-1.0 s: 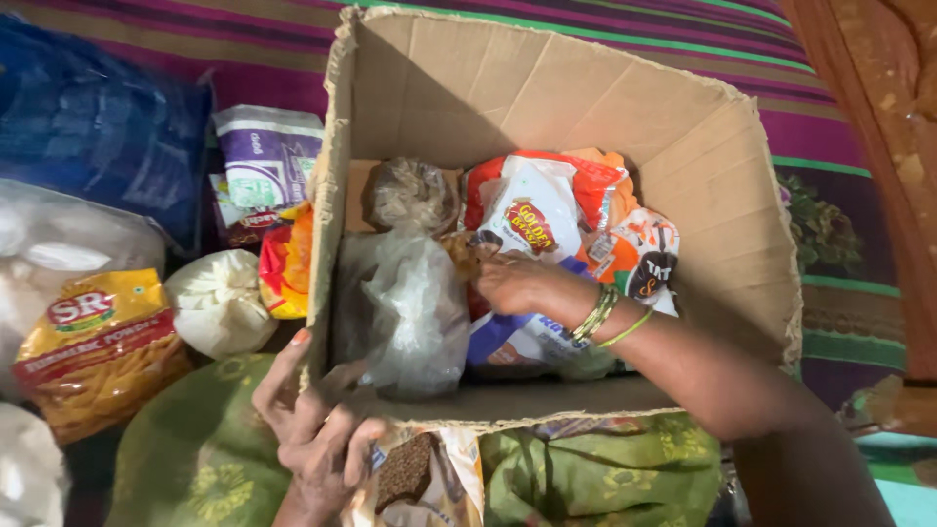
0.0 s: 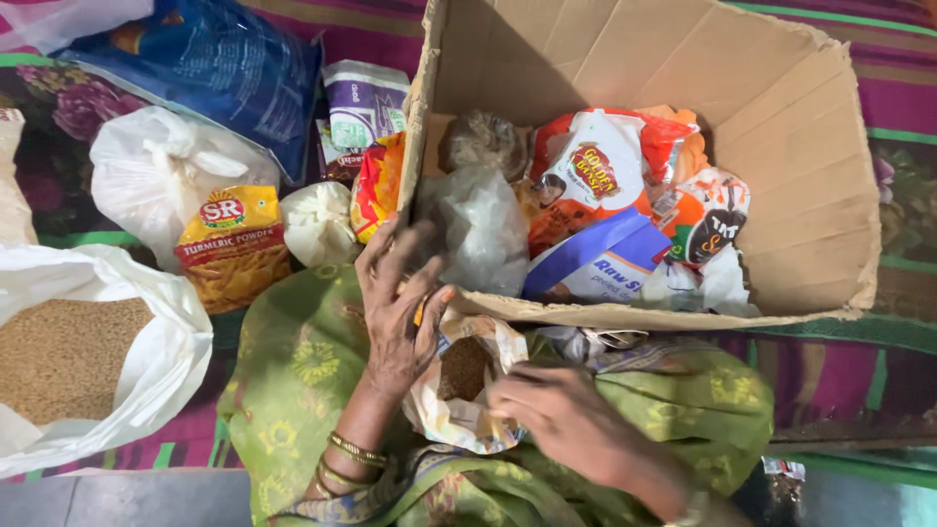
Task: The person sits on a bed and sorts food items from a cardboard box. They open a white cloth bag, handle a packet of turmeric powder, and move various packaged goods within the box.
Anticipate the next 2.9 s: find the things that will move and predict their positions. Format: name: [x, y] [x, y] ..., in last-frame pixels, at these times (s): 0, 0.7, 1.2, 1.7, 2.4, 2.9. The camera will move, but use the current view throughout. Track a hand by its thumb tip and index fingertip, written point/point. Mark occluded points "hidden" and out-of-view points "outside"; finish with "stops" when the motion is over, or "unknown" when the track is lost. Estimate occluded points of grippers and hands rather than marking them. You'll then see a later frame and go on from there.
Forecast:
white and orange packet of brown seeds: [466, 384] [453, 352] [454, 363] [491, 376] [462, 391] [449, 404]
handful of brown seeds: hidden hidden hidden hidden [479, 420] [504, 409]
left hand: [456, 289]/[443, 263] [452, 413]/[438, 359] [438, 445]/[439, 392] [491, 438]/[495, 383] [425, 428]/[422, 388] [436, 454]/[427, 394]
right hand: [504, 404]/[499, 403] [457, 356]/[451, 357] [453, 353]/[447, 350] [507, 374]/[497, 363] [469, 370]/[474, 395] [508, 358]/[501, 386]

